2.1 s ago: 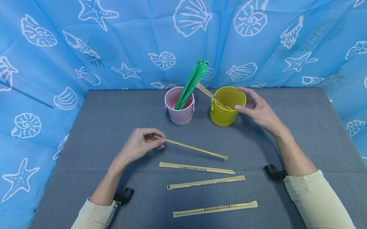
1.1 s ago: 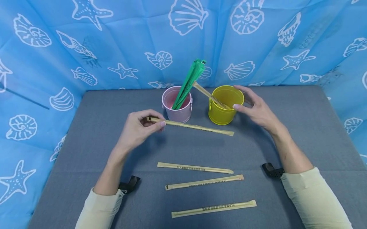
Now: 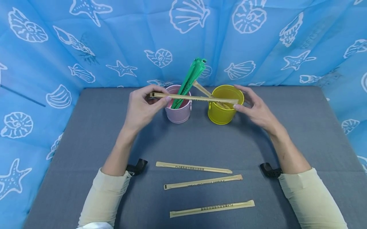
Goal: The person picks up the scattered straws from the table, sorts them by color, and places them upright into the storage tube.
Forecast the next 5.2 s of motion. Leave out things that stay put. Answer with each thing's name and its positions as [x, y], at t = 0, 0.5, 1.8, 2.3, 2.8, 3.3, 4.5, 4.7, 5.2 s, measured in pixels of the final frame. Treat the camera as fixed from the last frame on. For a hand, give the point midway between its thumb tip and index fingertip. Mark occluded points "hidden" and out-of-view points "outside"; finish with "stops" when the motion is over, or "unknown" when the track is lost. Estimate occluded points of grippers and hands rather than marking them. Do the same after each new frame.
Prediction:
straw in tan paper wrapper: [195, 98] [196, 97] [208, 95] [212, 96] stops
left hand: [173, 96] [178, 90] [199, 87] [200, 91] [197, 97] [188, 109] [173, 154] [170, 157] [168, 162]

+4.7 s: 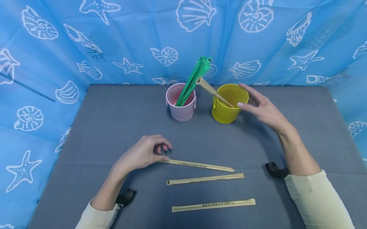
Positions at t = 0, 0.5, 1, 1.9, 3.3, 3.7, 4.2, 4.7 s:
straw in tan paper wrapper: [197, 165] [197, 165] [196, 165] [195, 164] [194, 144] [198, 130] [199, 120] [198, 104]
left hand: [174, 154] [172, 159] [174, 162] [174, 159] [174, 137] [175, 126] [175, 112] [173, 98]

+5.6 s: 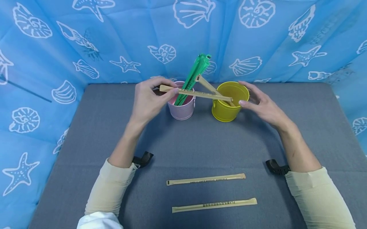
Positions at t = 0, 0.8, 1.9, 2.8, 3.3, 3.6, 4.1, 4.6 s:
straw in tan paper wrapper: [196, 94] [208, 91] [213, 92] stops
left hand: [181, 89] [195, 82] [207, 86] [196, 98] [193, 110] [191, 118] [187, 131] [188, 144]

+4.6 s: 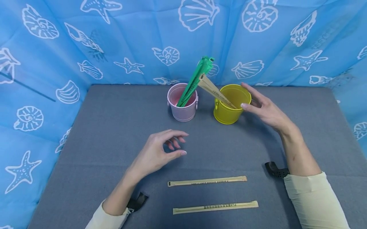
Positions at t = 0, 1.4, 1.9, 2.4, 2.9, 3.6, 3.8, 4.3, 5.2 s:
straw in tan paper wrapper: [208, 181] [208, 181] [208, 181] [208, 181] [208, 179] [203, 159] [202, 153] [199, 144] [200, 113]
left hand: [190, 145] [184, 175] [182, 182] [192, 184] [189, 179] [187, 153] [187, 149] [186, 140] [182, 111]

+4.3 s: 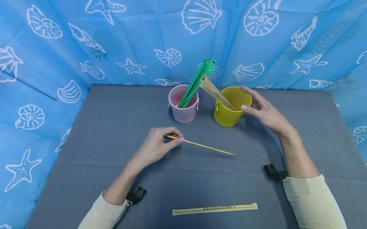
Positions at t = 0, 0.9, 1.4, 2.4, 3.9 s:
straw in tan paper wrapper: [200, 145] [200, 115] [200, 100] [205, 96] [219, 99]
left hand: [187, 141] [184, 112] [183, 96] [194, 88] [207, 92]

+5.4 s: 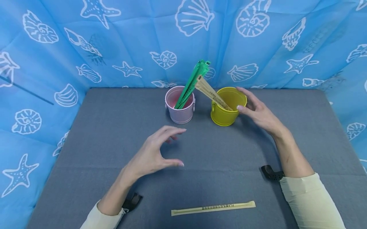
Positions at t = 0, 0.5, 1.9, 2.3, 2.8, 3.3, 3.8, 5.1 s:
straw in tan paper wrapper: [213, 208] [213, 208] [213, 208] [213, 208] [212, 217] [218, 204] [212, 194] [208, 133]
left hand: [188, 146] [188, 165] [185, 212] [187, 214] [186, 206] [190, 197] [190, 181] [181, 129]

